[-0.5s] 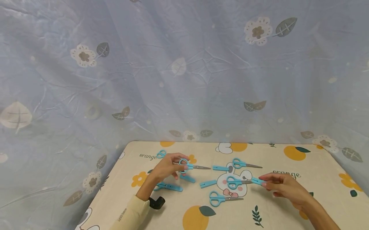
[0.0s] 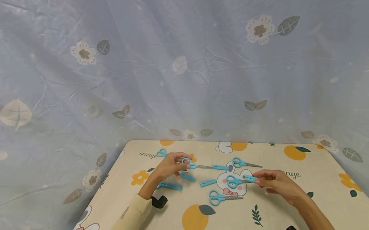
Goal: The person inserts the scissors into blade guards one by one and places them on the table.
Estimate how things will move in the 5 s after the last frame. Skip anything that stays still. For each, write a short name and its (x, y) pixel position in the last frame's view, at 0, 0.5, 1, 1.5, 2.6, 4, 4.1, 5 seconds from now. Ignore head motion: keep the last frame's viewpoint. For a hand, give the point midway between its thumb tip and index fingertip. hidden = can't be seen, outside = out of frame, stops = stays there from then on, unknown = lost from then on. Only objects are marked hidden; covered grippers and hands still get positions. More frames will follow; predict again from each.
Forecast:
blue-handled scissors: (194, 166) (199, 168) (202, 169) (205, 169) (208, 170) (211, 172) (211, 172) (214, 173)
blue blade guard: (254, 180) (249, 178) (246, 178) (243, 176) (238, 176) (233, 176) stops
left hand: (191, 162) (195, 164) (198, 165) (200, 165) (204, 166) (207, 168) (208, 168) (211, 170)
right hand: (252, 178) (246, 176) (244, 175) (240, 173) (235, 174) (231, 173) stops

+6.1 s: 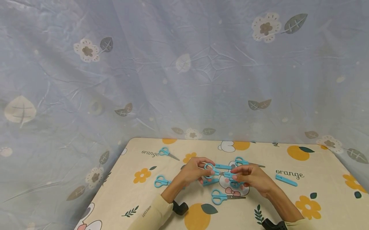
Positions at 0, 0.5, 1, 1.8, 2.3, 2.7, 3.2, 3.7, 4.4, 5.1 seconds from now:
blue-handled scissors: (217, 172) (218, 173) (217, 173) (218, 174) (217, 175) (217, 176) (217, 176) (213, 177) (214, 177) (211, 177)
blue blade guard: (233, 176) (232, 176) (231, 176) (229, 176) (227, 177) (226, 178) (227, 179) (223, 179) stops
left hand: (215, 169) (215, 170) (215, 170) (216, 170) (216, 172) (215, 173) (213, 173) (210, 173) stops
right hand: (231, 173) (230, 173) (229, 173) (228, 174) (226, 175) (225, 176) stops

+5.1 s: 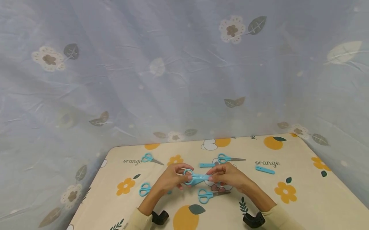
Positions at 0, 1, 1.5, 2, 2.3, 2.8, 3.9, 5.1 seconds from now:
blue-handled scissors: (196, 177) (177, 173) (164, 173) (153, 174) (146, 175) (144, 177) stops
blue blade guard: (206, 178) (187, 173) (175, 173) (163, 174) (156, 174) (153, 177) stops
left hand: (192, 173) (173, 169) (161, 169) (148, 170) (142, 171) (140, 173) (139, 171) (157, 159)
right hand: (208, 175) (216, 175) (224, 176) (229, 176) (232, 176) (236, 175) (241, 173) (265, 161)

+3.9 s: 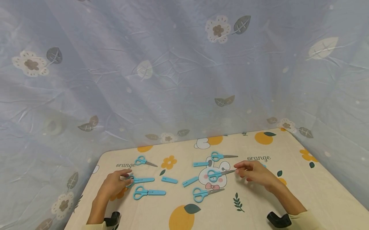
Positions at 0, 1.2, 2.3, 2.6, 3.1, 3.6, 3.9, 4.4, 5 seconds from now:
left hand: (133, 175) (150, 161) (194, 164) (201, 166) (209, 168) (213, 170) (214, 172) (216, 175) (215, 177)
right hand: (234, 169) (256, 157) (254, 160) (253, 161) (253, 161) (253, 162) (253, 163) stops

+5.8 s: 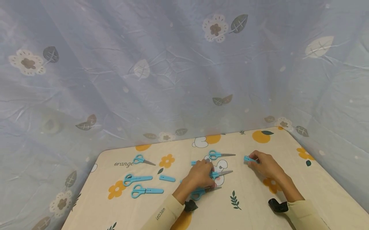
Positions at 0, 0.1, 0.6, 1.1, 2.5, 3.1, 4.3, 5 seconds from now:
blue-handled scissors: (217, 174) (217, 174) (216, 171) (212, 169) (200, 164) (197, 165) (190, 166) (192, 165)
blue blade guard: (252, 160) (252, 160) (251, 162) (249, 164) (237, 166) (233, 166) (225, 164) (219, 164)
left hand: (214, 178) (213, 178) (210, 172) (208, 169) (196, 164) (194, 165) (187, 164) (188, 164)
right hand: (248, 162) (248, 161) (248, 163) (244, 165) (233, 165) (230, 165) (221, 162) (216, 163)

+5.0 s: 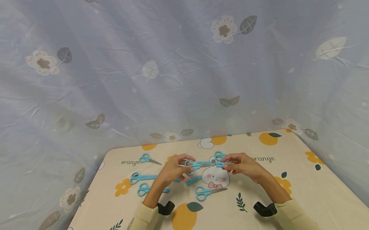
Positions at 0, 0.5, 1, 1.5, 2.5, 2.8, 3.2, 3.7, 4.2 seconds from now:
blue blade guard: (225, 165) (224, 163) (223, 163) (221, 163) (219, 164) (219, 164) (218, 165) (216, 168) (216, 167)
left hand: (194, 164) (193, 162) (195, 163) (197, 163) (200, 163) (200, 163) (200, 165) (201, 167) (202, 167)
right hand: (222, 164) (222, 162) (220, 162) (218, 162) (216, 164) (216, 164) (215, 165) stops

